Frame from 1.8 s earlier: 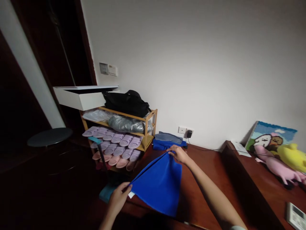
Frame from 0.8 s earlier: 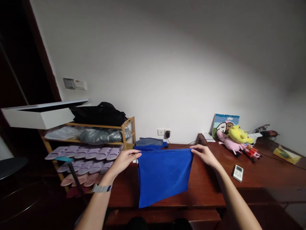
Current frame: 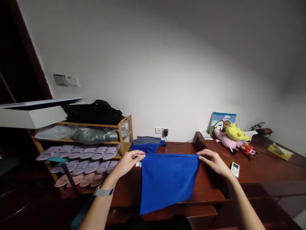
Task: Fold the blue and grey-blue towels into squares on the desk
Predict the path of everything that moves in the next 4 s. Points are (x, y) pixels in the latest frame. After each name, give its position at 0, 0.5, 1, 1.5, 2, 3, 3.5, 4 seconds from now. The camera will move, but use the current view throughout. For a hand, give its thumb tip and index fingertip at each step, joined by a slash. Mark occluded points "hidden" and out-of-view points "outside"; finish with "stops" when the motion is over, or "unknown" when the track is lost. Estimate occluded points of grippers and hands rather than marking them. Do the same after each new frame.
blue towel with white tag: (168, 180) (165, 175) (167, 181) (179, 174) (177, 180) (166, 176) (160, 173) (157, 179)
left hand: (146, 155)/(146, 154) (142, 152)/(143, 152) (145, 154)/(145, 156) (158, 169)/(158, 171) (156, 164)/(157, 164) (148, 164)/(149, 166) (136, 187)/(135, 192) (131, 197)/(133, 196)
right hand: (200, 156)/(196, 155) (198, 159)/(197, 158) (202, 160)/(201, 160) (211, 163)/(209, 158) (199, 151)/(198, 149) (174, 153)/(172, 153) (169, 177)/(169, 170) (173, 183)/(175, 175)

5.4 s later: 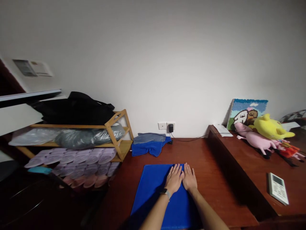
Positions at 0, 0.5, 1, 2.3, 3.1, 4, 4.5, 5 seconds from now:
left hand: (182, 175)/(182, 166) (155, 170)/(154, 162) (154, 169)/(153, 161) (154, 171)/(151, 163) (170, 175)/(169, 165) (153, 188)/(149, 177) (152, 187)/(148, 176) (189, 194)/(187, 181)
right hand: (183, 172)/(184, 165) (182, 172)/(184, 165) (182, 172)/(183, 164) (182, 172)/(184, 164) (182, 175)/(185, 168) (183, 177)/(186, 169) (183, 188)/(186, 178) (183, 190)/(184, 178)

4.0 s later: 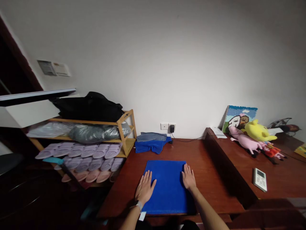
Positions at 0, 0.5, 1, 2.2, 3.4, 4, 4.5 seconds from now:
left hand: (156, 181)/(152, 171) (155, 180)/(151, 171) (187, 186)/(186, 176) (151, 186)/(148, 176) (144, 207)/(141, 193) (143, 207)/(141, 193) (183, 201)/(184, 187)
right hand: (183, 172)/(185, 165) (183, 181)/(185, 173) (182, 183)/(183, 173) (184, 192)/(187, 182) (185, 196)/(187, 185) (184, 204)/(187, 192) (185, 203)/(186, 191)

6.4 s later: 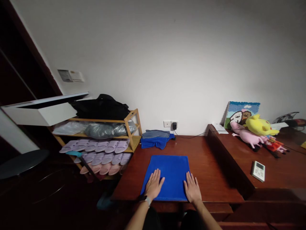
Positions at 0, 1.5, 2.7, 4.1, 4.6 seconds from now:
left hand: (163, 178)/(160, 170) (183, 175)/(180, 166) (149, 174)/(147, 166) (150, 162)/(149, 158) (135, 173)/(134, 168)
right hand: (184, 181)/(187, 173) (184, 172)/(186, 165) (182, 162)/(185, 157) stops

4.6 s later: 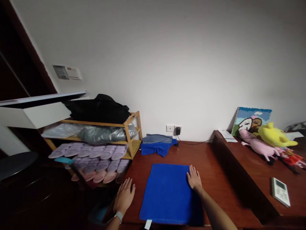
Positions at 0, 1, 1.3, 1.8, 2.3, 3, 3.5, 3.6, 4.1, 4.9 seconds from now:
left hand: (134, 185)/(133, 178) (168, 177)/(167, 169) (187, 181)/(185, 172) (151, 183)/(148, 173) (151, 184)/(148, 174) (177, 177)/(176, 167) (171, 171)/(168, 163) (164, 170)/(161, 163) (146, 184)/(145, 176) (146, 178)/(146, 174)
right hand: (188, 172)/(190, 166) (189, 180)/(191, 172) (190, 181)/(191, 173) (189, 181)/(192, 173) (189, 172)/(191, 166) stops

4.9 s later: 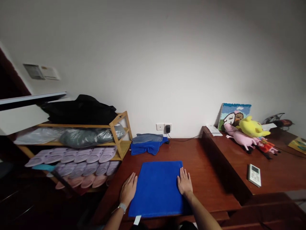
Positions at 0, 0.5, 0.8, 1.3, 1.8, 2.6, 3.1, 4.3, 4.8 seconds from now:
left hand: (136, 178)/(136, 174) (173, 182)/(171, 171) (148, 184)/(145, 174) (144, 188)/(142, 175) (154, 187)/(154, 175) (145, 194)/(142, 181) (157, 196)/(155, 182) (131, 216)/(130, 200) (124, 190)/(124, 184)

